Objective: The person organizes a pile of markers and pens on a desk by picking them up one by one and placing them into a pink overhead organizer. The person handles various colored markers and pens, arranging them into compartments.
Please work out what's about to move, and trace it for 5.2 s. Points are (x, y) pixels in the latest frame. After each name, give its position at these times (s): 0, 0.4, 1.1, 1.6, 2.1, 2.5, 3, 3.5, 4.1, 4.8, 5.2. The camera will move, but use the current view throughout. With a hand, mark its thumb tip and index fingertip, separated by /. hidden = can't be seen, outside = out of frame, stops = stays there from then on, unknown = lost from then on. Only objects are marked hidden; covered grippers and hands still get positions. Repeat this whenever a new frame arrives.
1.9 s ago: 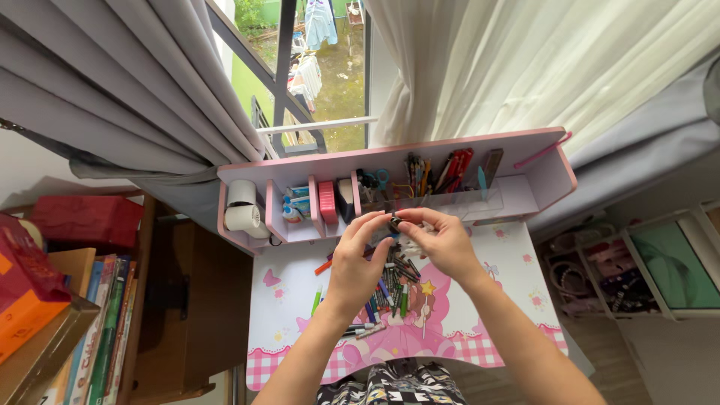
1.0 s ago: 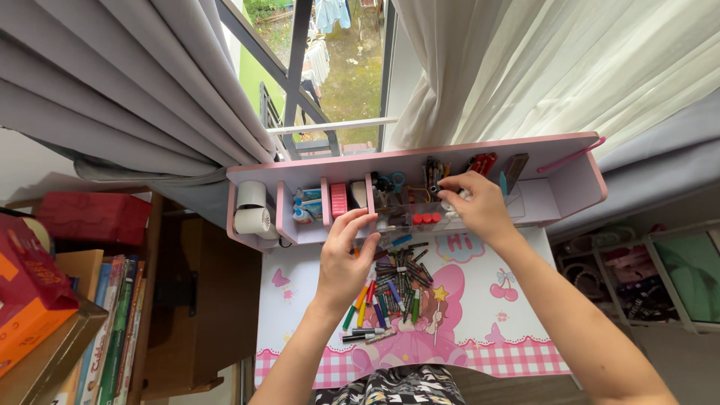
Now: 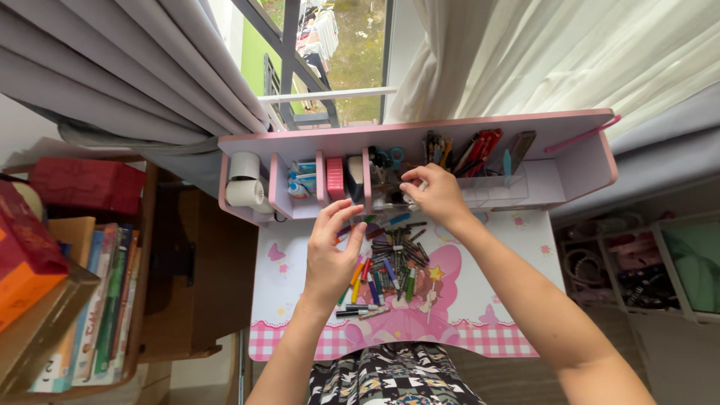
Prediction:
crumpled white tissue: (412, 197) (473, 233) (442, 293) (420, 309) (418, 308) (406, 309) (377, 334) (394, 323) (432, 263) (491, 219) (535, 229)
green marker with white cap: (409, 286) (409, 286) (409, 286) (409, 286) (416, 282) (403, 275) (367, 294) (388, 286) (437, 236) (496, 250) (499, 223)
left hand: (363, 226)/(359, 209) (386, 246)/(382, 229) (363, 283)/(360, 267) (330, 305)/(329, 290) (331, 324)/(331, 307) (358, 335)/(358, 317) (355, 313)/(359, 300) (374, 306)/(376, 297) (428, 275)/(426, 257) (494, 277)/(489, 263) (483, 250)/(478, 232)
right hand: (402, 187)/(405, 178) (468, 216)/(464, 213) (431, 277)/(433, 273) (411, 297)/(423, 296) (411, 293)/(420, 292) (398, 291)/(403, 289) (364, 313)/(361, 306) (405, 296)/(392, 283) (440, 258)/(420, 247) (506, 202)/(478, 200) (534, 196)/(507, 191)

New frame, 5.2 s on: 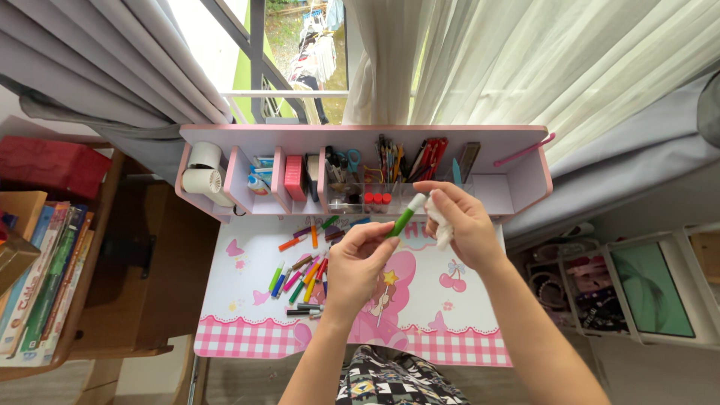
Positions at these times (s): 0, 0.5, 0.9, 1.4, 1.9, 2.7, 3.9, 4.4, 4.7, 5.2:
crumpled white tissue: (440, 223) (450, 197) (431, 208) (415, 217) (420, 212) (365, 288) hidden (393, 267) (380, 225) (369, 246)
green marker with white cap: (406, 215) (422, 184) (413, 191) (409, 199) stops
purple marker with white cap: (350, 275) (350, 275) (350, 275) (350, 275) (350, 275) (350, 275) (342, 288) (368, 246) (360, 216) (363, 216)
left hand: (394, 240)/(392, 224) (380, 216)/(371, 198) (350, 216)/(345, 204) (338, 221)/(329, 207) (333, 231)/(322, 216) (281, 289)/(282, 278) (311, 322)/(309, 293) (350, 285)/(348, 260) (355, 260)/(349, 236) (361, 264)/(357, 255)
right hand: (438, 193)/(418, 188) (432, 182)/(427, 178) (417, 189)/(416, 183) (409, 207)/(409, 195) (415, 211)/(415, 196) (357, 275)/(364, 270) (343, 319)/(353, 319) (378, 248)/(375, 249) (381, 235)/(374, 196) (362, 250)/(350, 233)

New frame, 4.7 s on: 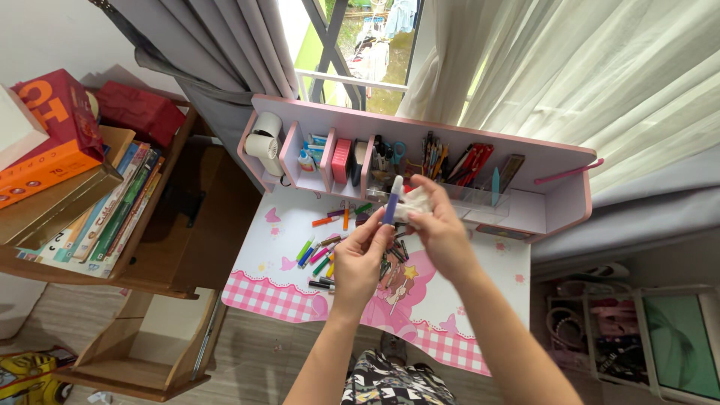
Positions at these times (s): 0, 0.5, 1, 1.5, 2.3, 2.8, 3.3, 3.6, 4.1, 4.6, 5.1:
crumpled white tissue: (414, 204) (399, 220) (429, 206) (471, 193) (484, 196) hidden hidden hidden hidden (457, 248) (457, 248)
purple marker with white cap: (393, 201) (397, 201) (423, 223) (422, 217) (471, 190) (446, 199) stops
left hand: (387, 229)/(384, 209) (393, 232)/(390, 224) (421, 249)/(416, 248) (412, 238)/(410, 234) (404, 211)/(402, 201) (366, 200)/(366, 193) (356, 204)/(356, 197) (349, 216)/(351, 205) (323, 233)/(328, 224) (317, 241)/(321, 234) (313, 243)/(317, 237)
right hand: (414, 212)/(413, 178) (394, 222)/(386, 206) (432, 197)/(421, 188) (499, 165)/(468, 180) (471, 186)/(472, 179) (445, 196)/(447, 189) (447, 189)/(454, 181) (444, 242)/(435, 230) (416, 245)/(412, 232) (375, 238)/(375, 230) (371, 238)/(370, 231)

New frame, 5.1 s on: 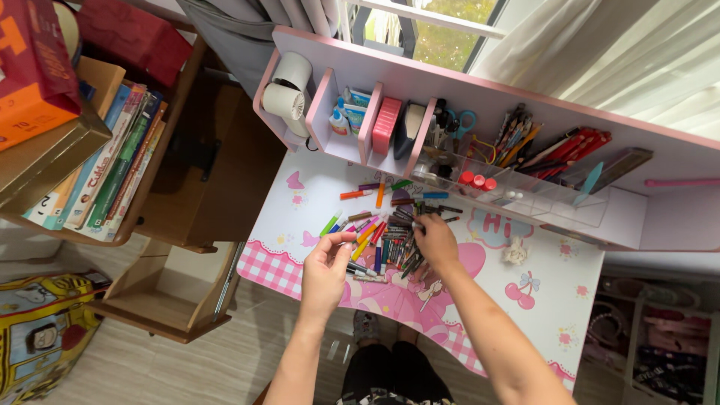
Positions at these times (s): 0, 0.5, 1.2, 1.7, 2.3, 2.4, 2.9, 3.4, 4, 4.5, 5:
brown marker with white cap: (416, 226) (505, 205) (538, 197) stops
yellow-orange marker with white cap: (367, 233) (367, 233) (367, 233) (367, 233) (367, 233) (367, 233) (369, 233) (371, 224) (556, 200) (546, 200) (544, 200)
left hand: (349, 245)/(355, 236) (373, 237)/(380, 230) (394, 234)/(400, 227) (388, 232)/(392, 219) (351, 247)/(356, 237) (339, 256)/(344, 245) (308, 270)/(314, 260) (332, 266)/(338, 257) (391, 251)/(397, 242) (412, 241)/(416, 233) (389, 235)/(395, 229)
right hand: (416, 228)/(416, 219) (518, 209)/(518, 197) (540, 199)/(542, 190) (533, 206)/(547, 187) (443, 216)/(450, 195) (408, 218)/(411, 203) (380, 229)/(378, 223) (385, 227)/(386, 221) (574, 203)/(572, 193) (546, 199)/(548, 189) (546, 195)/(551, 182)

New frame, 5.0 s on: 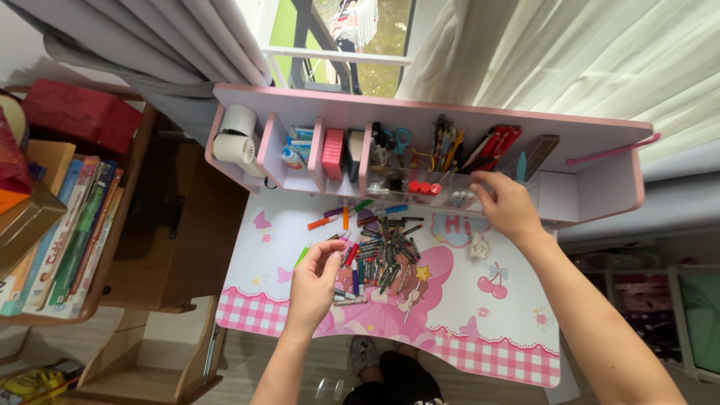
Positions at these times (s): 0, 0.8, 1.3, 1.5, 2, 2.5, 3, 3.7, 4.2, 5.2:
red marker with white cap: (352, 254) (352, 254) (352, 254) (347, 252) (427, 218) (479, 189) hidden hidden (473, 193) (473, 193)
left hand: (337, 253)/(343, 246) (295, 273)/(301, 264) (295, 276)/(301, 267) (300, 275)/(305, 268) (379, 220)/(384, 212) (481, 176)/(478, 180) (501, 173)/(475, 187) (503, 172)/(487, 188) (467, 197)/(463, 195) (327, 226)/(330, 214)
right hand: (471, 189)/(474, 176) (350, 253)/(347, 244) (355, 248)/(346, 238) (359, 251)/(348, 242) (435, 225)/(435, 213) (491, 193)/(490, 180) (475, 200)/(473, 197) (500, 201)/(496, 187) (490, 214)/(485, 200) (372, 216)/(364, 206)

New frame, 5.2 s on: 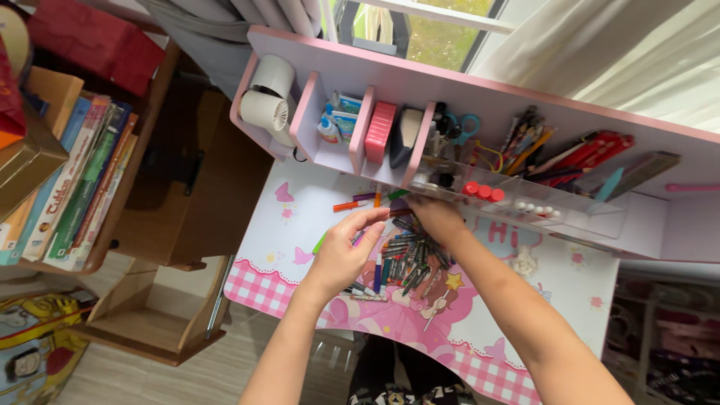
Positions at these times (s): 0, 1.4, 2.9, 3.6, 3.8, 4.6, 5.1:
light blue marker with white cap: hidden (561, 184) hidden (518, 192) stops
dark brown marker with white cap: hidden hidden hidden (393, 209) (393, 208) (493, 215) (573, 194)
left hand: (382, 226)/(385, 211) (465, 234)/(469, 215) (420, 226)/(424, 204) (347, 238)/(352, 220) (342, 239)/(348, 223) (427, 250)/(433, 232) (451, 253)/(457, 232)
right hand: (418, 209)/(410, 197) (571, 188)/(574, 177) (530, 197)/(530, 184) (398, 214)/(397, 206) (399, 214)/(398, 206) (481, 212)/(495, 209) (583, 197)/(586, 187)

